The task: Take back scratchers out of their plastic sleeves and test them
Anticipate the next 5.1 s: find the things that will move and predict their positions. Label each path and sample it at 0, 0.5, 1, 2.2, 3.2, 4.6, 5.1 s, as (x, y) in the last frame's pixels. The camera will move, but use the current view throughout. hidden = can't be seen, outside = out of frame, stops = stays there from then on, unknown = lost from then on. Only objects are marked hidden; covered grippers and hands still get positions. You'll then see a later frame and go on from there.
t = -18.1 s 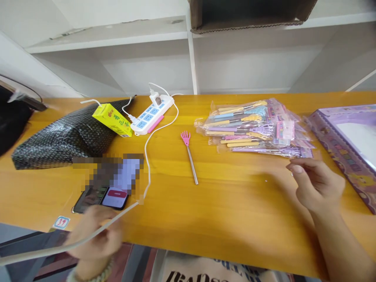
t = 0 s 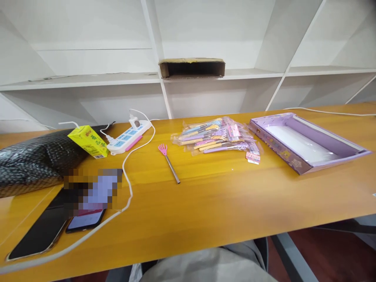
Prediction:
pink back scratcher with metal handle: (170, 164) (170, 164) (170, 164) (172, 156) (210, 164) stops
pink utility knife: (134, 143) (134, 143) (134, 143) (134, 143) (134, 143) hidden (150, 126)

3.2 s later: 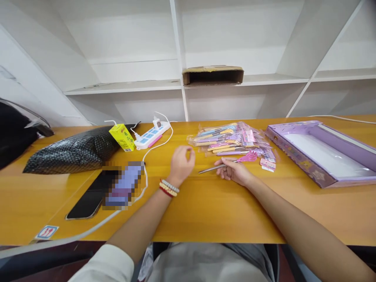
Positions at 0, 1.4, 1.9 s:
pink utility knife: (155, 141) hidden (170, 127)

